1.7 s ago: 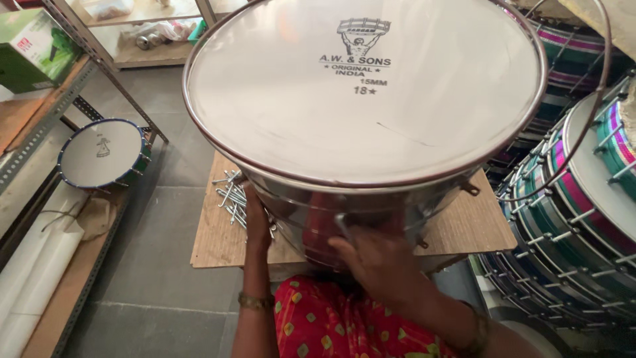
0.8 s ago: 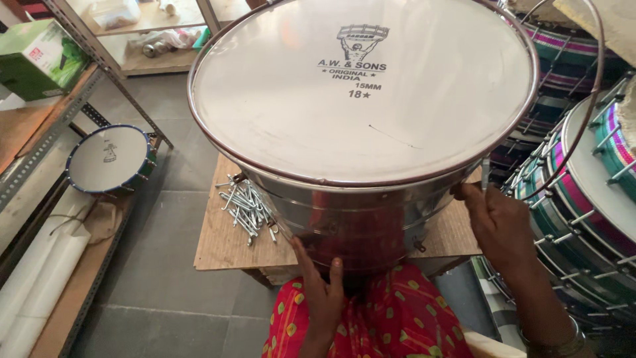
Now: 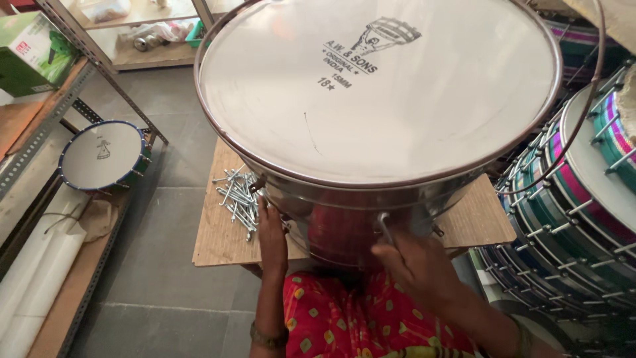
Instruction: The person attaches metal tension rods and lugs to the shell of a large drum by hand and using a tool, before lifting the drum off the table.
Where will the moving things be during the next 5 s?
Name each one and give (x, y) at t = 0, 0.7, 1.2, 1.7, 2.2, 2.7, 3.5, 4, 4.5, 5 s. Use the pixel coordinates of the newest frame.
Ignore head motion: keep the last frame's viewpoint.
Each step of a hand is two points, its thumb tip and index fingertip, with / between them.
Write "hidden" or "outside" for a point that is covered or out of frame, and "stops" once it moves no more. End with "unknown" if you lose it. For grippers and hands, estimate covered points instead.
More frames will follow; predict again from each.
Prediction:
large steel drum with white head: (376, 114) (378, 115) (376, 121) (382, 128) (372, 132) (369, 133) (365, 129) (362, 127) (369, 122) (367, 111)
hooked metal tension rod: (387, 231) (398, 297) (466, 255) (462, 233) (424, 218) (419, 213) (411, 206) (407, 194) hidden hidden
left hand: (270, 210)/(261, 198) (411, 188)/(413, 163) (382, 187)/(405, 168) (363, 199)/(402, 173) (368, 199)/(397, 170) (370, 201)/(394, 173) (380, 204)/(389, 163) (405, 211)/(402, 166) (402, 190)/(397, 168) (406, 189)/(397, 167)
right hand: (377, 246)/(388, 250) (386, 294)/(389, 300) (470, 248)/(471, 242) (448, 233)/(458, 219) (408, 220)/(419, 208) (403, 216)/(414, 205) (396, 211)/(404, 205) (400, 206)/(403, 192) (395, 211)/(408, 207) (361, 309)/(363, 304)

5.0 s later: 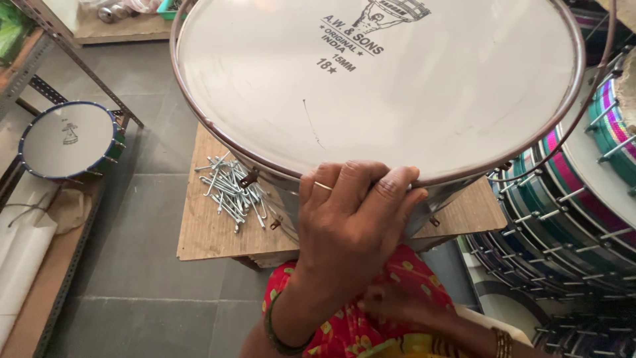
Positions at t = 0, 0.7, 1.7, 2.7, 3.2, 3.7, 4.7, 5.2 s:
right hand: (356, 302)/(358, 296) (387, 255)/(375, 249) (387, 239)/(376, 229) (382, 238)/(366, 234) (383, 240)/(374, 243) (385, 238)/(380, 247) (392, 234)/(383, 248) (389, 234)/(389, 258)

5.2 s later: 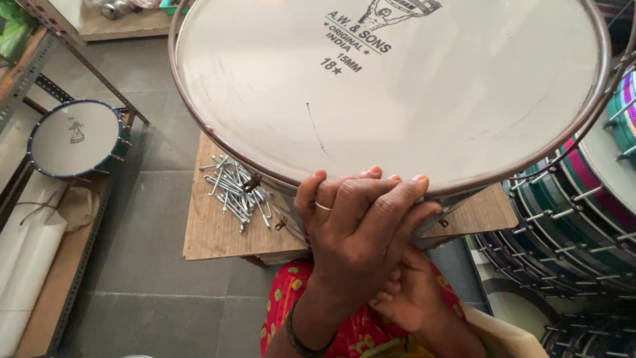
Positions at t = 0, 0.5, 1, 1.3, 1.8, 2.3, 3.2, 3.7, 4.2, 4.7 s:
right hand: (397, 240)/(396, 265) (397, 243)/(394, 263) (402, 243)/(400, 265) (398, 241)/(398, 267) (403, 244)/(403, 269) (399, 238)/(399, 268) (423, 232)/(439, 242) (410, 245)/(428, 252) (389, 252)/(403, 250) (383, 252)/(396, 243)

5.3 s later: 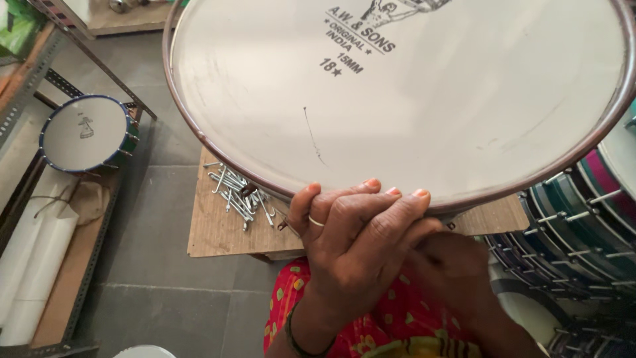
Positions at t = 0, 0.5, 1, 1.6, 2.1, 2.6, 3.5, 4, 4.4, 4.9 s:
large steel drum with white head: (396, 109) (396, 112) (397, 110) (400, 110) (397, 115) (397, 115) (394, 120) (393, 120) (391, 119) (388, 120)
right hand: (407, 243)/(418, 245) (421, 232)/(432, 238) (421, 239)/(434, 242) (389, 261)/(401, 254) (389, 259)/(404, 254) (395, 253)/(409, 252) (400, 249)/(402, 260) (405, 249)/(405, 271) (406, 254)/(393, 277) (384, 247)/(401, 237)

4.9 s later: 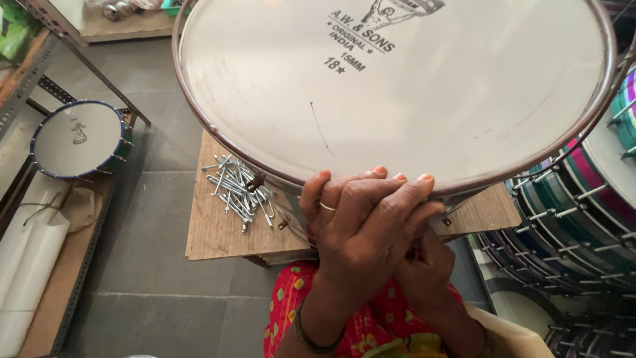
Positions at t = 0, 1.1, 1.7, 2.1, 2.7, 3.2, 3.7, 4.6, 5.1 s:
left hand: (439, 206)/(425, 182) (442, 207)/(426, 183) (441, 205)/(425, 181) (436, 205)/(421, 181) (438, 209)/(421, 184) (436, 209)/(422, 185) (437, 209)/(423, 185) (430, 238)/(417, 208) (257, 221)/(250, 219)
right hand: (385, 236)/(400, 226) (408, 240)/(409, 261) (403, 238)/(403, 258) (401, 237)/(406, 258) (403, 238)/(403, 258) (399, 236)/(405, 256) (401, 239)/(407, 259) (412, 241)/(404, 256) (366, 270)/(353, 279)

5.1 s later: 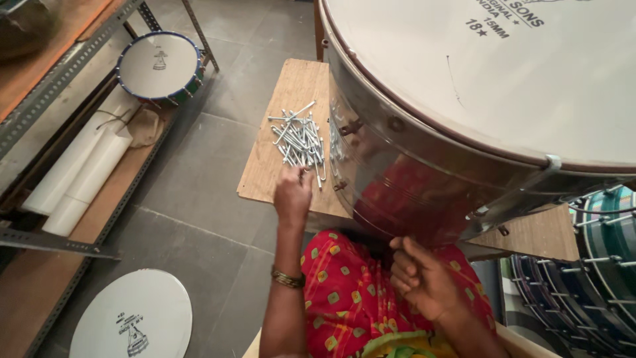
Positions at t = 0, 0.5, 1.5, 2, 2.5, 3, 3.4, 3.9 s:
hooked metal tension rod: hidden hidden (342, 233) (356, 243) (361, 258) (375, 239) (385, 239) (413, 227)
left hand: (312, 172)/(305, 168) (319, 189)/(314, 182) (332, 231)/(332, 228) (351, 225)/(349, 222) (357, 238)/(356, 229) (405, 254)/(403, 245) (426, 262)/(415, 236) (434, 261)/(436, 237)
right hand: (410, 241)/(395, 246) (406, 244)/(392, 248) (366, 259)/(365, 228) (361, 273)/(360, 255) (375, 287)/(367, 278) (406, 286)/(395, 284) (426, 275)/(411, 265) (445, 268)/(425, 255)

